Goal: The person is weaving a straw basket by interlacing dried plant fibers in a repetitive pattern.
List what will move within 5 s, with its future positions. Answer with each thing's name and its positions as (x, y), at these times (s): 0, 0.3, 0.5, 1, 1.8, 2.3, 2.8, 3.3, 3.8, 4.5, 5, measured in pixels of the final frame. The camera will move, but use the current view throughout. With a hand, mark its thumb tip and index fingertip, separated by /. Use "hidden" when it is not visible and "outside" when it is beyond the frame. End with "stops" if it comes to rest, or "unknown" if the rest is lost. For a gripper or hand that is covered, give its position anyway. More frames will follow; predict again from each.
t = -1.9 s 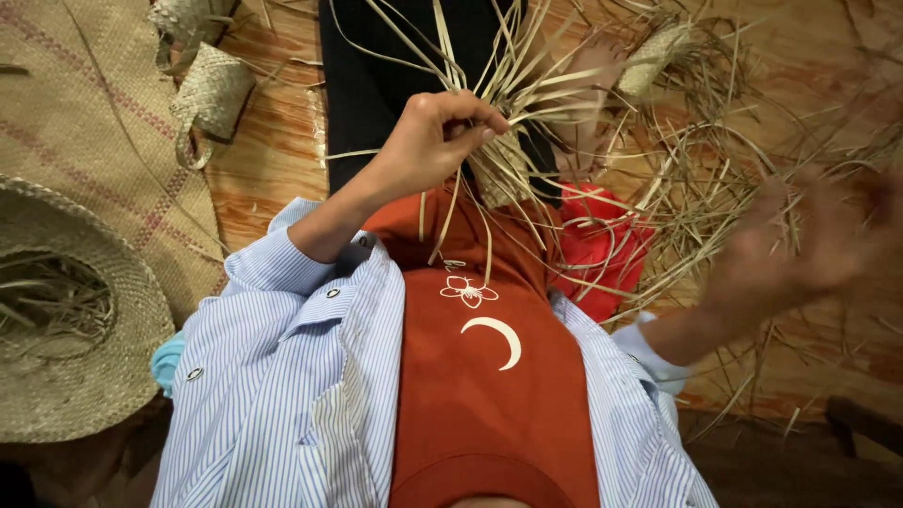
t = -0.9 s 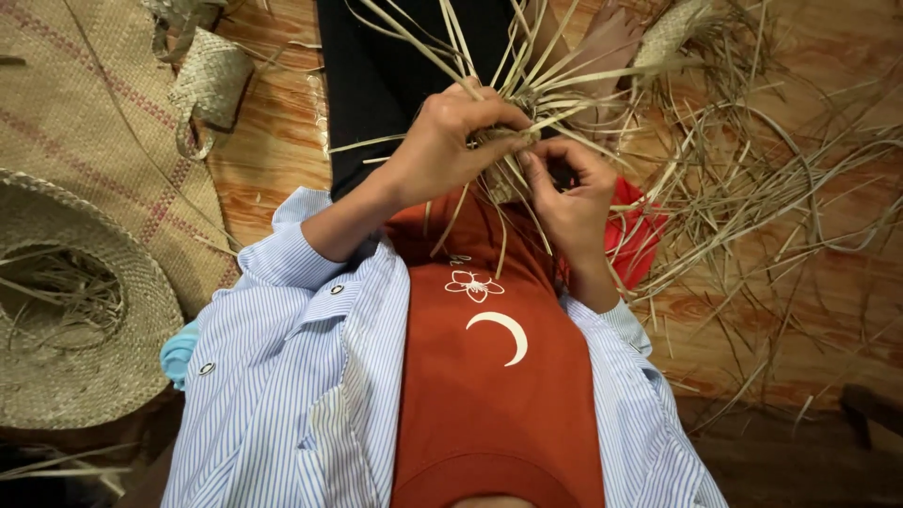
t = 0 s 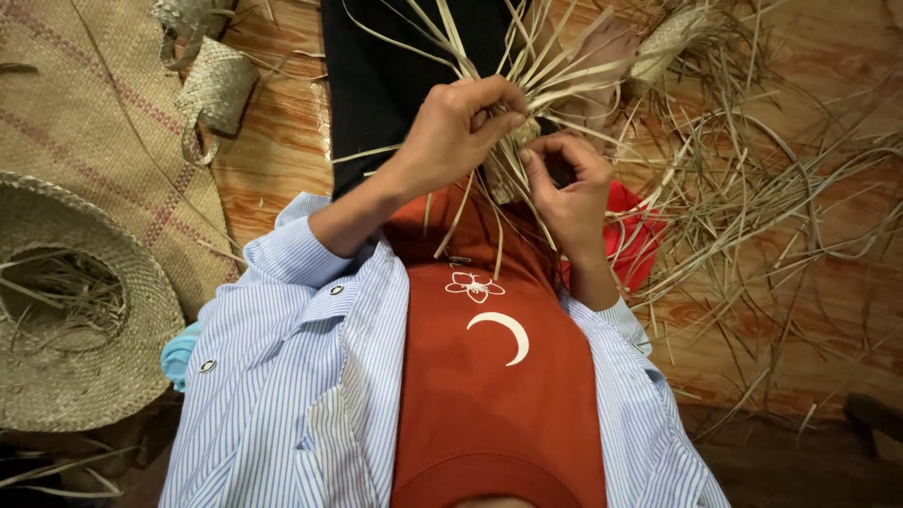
partly woven straw basket with loose strands: (511, 144) (512, 142) (517, 139) (535, 131) (527, 148) (525, 147) (528, 159) stops
left hand: (514, 125)/(522, 111) (506, 136)/(513, 123) (508, 138)/(518, 114) (529, 120)/(532, 98) (528, 143)/(519, 120) (526, 134)/(530, 118) (524, 157)/(521, 139) (521, 164)/(519, 150) (517, 164)/(524, 158) (523, 169)/(525, 158) (522, 157)/(535, 153)
right hand: (523, 157)/(527, 152) (754, 225)/(725, 261) (760, 250)/(745, 283) (641, 274)/(648, 307) (546, 144)/(557, 131) (524, 162)/(523, 147) (541, 140)/(539, 131) (548, 148)/(539, 131) (565, 147)/(561, 140) (550, 153)/(556, 154) (548, 159)/(557, 170)

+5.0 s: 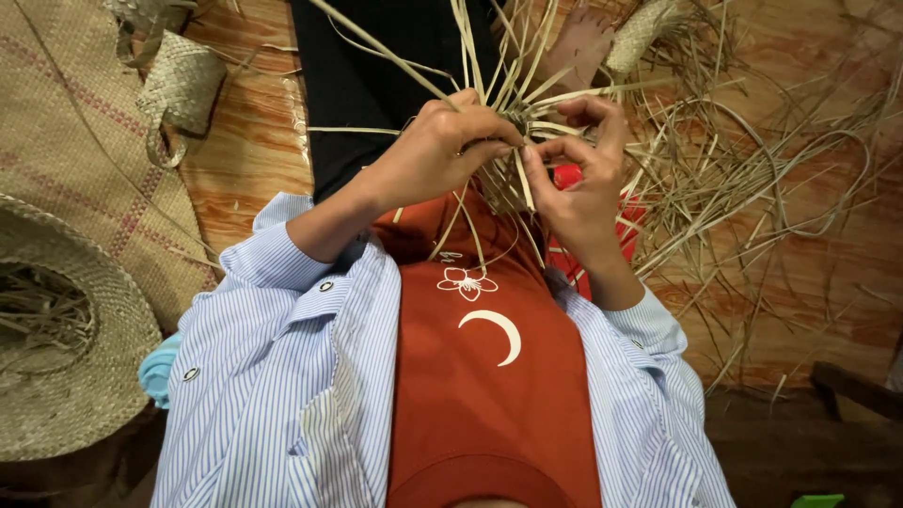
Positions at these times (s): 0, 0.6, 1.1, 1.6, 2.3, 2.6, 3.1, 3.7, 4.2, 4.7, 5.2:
partly woven straw basket with loose strands: (511, 152) (515, 150) (518, 147) (524, 107) (512, 143) stops
left hand: (502, 151)/(514, 146) (508, 145)/(519, 139) (518, 143)/(527, 128) (514, 97)/(507, 71) (498, 141)/(513, 139) (498, 141)/(513, 139) (516, 146)/(521, 145) (499, 139)/(525, 95) (507, 146)/(530, 107) (506, 144)/(519, 127) (506, 144)/(518, 132)
right hand: (527, 152)/(537, 163) (524, 151)/(534, 159) (527, 145)/(533, 161) (646, 211)/(646, 215) (533, 150)/(535, 132) (527, 166)/(525, 155) (616, 206)/(615, 147) (560, 92)/(561, 77) (549, 141)/(539, 123) (539, 135)/(554, 138) (520, 173)/(528, 148)

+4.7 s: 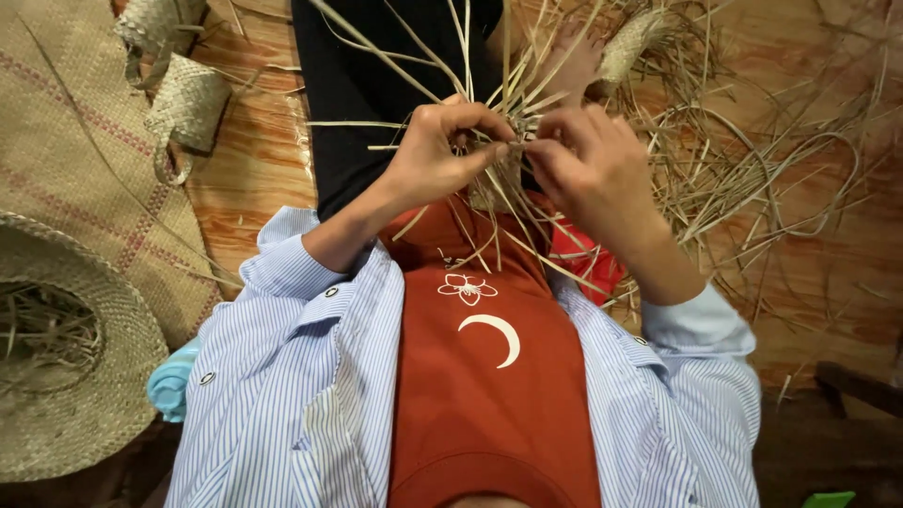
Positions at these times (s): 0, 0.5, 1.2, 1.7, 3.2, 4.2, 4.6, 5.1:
left hand: (499, 153)/(511, 137) (499, 153)/(510, 142) (494, 158)/(511, 148) (496, 151)/(507, 142) (510, 166)/(516, 158) (504, 147)/(518, 105) (501, 140)/(499, 139) (501, 146)/(516, 135)
right hand: (531, 143)/(546, 146) (515, 181)/(521, 157) (525, 162)/(521, 156) (507, 192)/(507, 181) (531, 161)/(531, 160) (524, 155)/(526, 179) (521, 156)/(518, 175) (521, 155)/(520, 174)

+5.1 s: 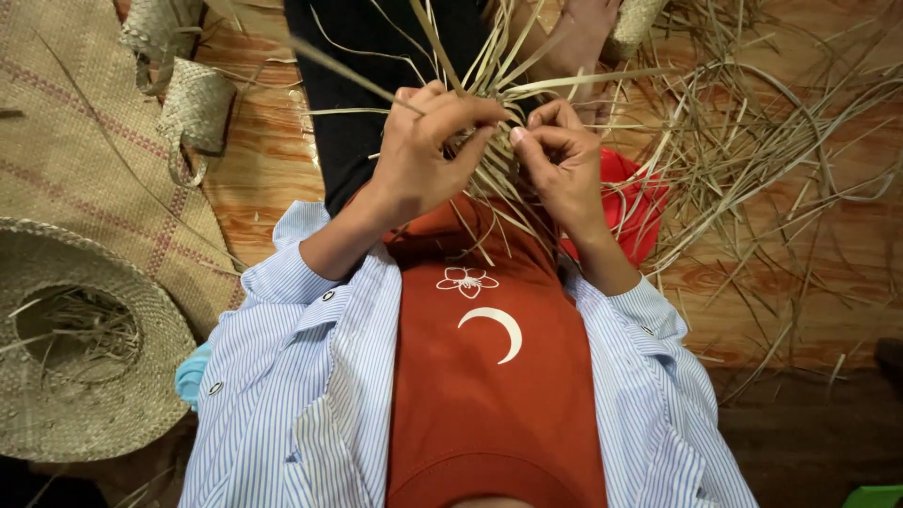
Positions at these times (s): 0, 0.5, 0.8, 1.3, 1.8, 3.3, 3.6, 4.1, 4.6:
partly woven straw basket with loose strands: (498, 141) (494, 142) (497, 142) (501, 146) (496, 148) (503, 152) (513, 130) (526, 118) (490, 150)
left hand: (489, 129)/(502, 117) (472, 137)/(494, 89) (474, 135)/(498, 81) (486, 144)/(506, 102) (483, 155)/(493, 113) (339, 80)/(260, 63) (519, 242)/(534, 160) (453, 111)/(469, 80) (472, 145)/(472, 142)
right hand: (516, 136)/(516, 157) (512, 135)/(517, 164) (515, 133)/(515, 159) (515, 139)/(519, 162) (498, 147)/(508, 140) (539, 130)/(539, 128) (550, 117)/(548, 113) (560, 137)/(556, 122) (510, 162)/(506, 153)

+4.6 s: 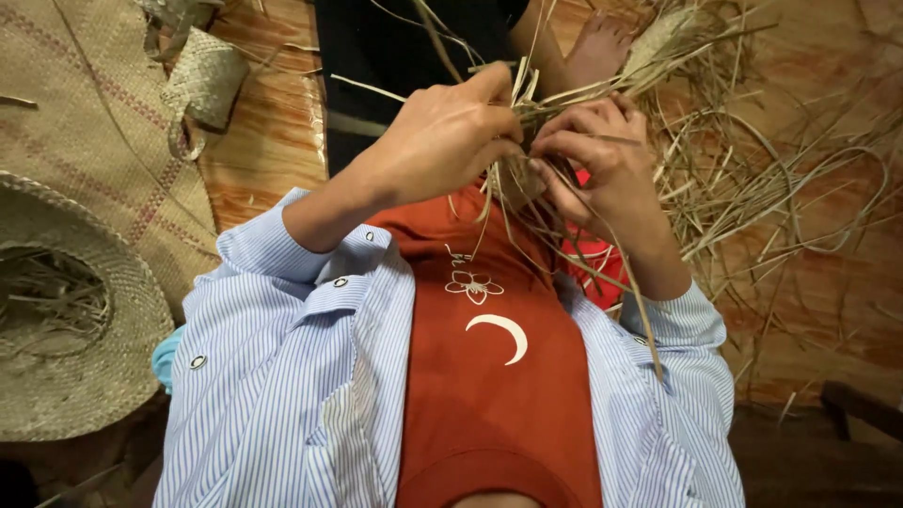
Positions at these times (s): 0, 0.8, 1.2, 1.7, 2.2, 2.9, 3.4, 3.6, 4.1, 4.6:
partly woven straw basket with loose strands: (519, 152) (528, 160) (535, 153) (538, 156) (538, 161) (539, 178) (535, 160) stops
left hand: (504, 145)/(504, 143) (517, 163)/(524, 162) (521, 152)/(526, 150) (536, 154)/(534, 155) (540, 157)/(526, 160) (508, 166)/(531, 143) (523, 156)/(519, 164) (523, 159)/(519, 167) (528, 152)/(520, 153) (517, 165)/(514, 157)
right hand: (535, 166)/(533, 157) (541, 137)/(546, 140) (635, 187)/(670, 176) (549, 168)/(556, 160) (565, 168)/(571, 170) (609, 192)/(540, 145) (550, 170)/(556, 163) (542, 167)/(548, 161) (540, 167)/(548, 165) (554, 155)/(545, 156)

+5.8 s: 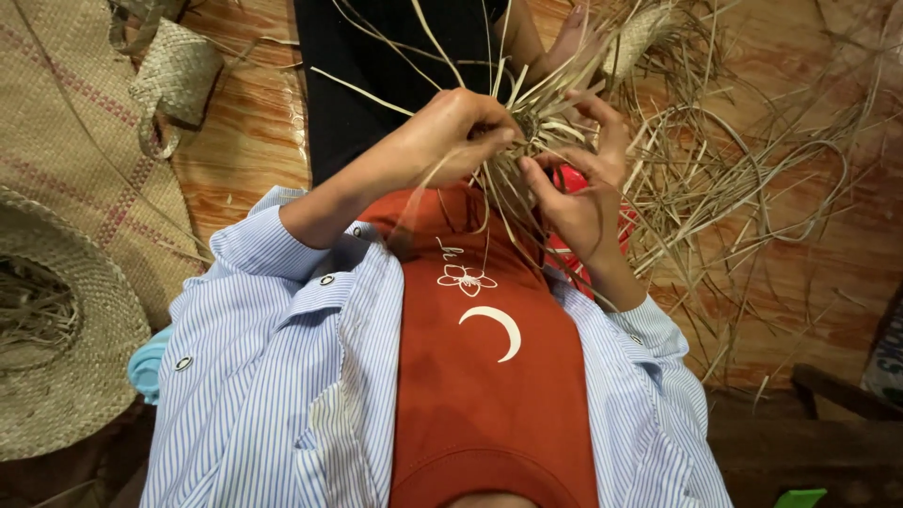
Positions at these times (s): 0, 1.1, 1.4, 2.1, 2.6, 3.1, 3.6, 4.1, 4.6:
left hand: (505, 141)/(512, 143) (510, 149)/(526, 120) (509, 145)/(525, 118) (522, 152)/(537, 140) (518, 155)/(529, 149) (520, 155)/(530, 145) (517, 148)/(532, 139) (521, 153)/(533, 143) (517, 163)/(529, 149)
right hand: (519, 165)/(532, 170) (531, 161)/(545, 166) (554, 188)/(573, 203) (548, 150)/(547, 152) (542, 158)/(536, 140) (553, 156)/(556, 143) (537, 170)/(537, 165) (555, 150)/(548, 152) (555, 144)/(545, 154)

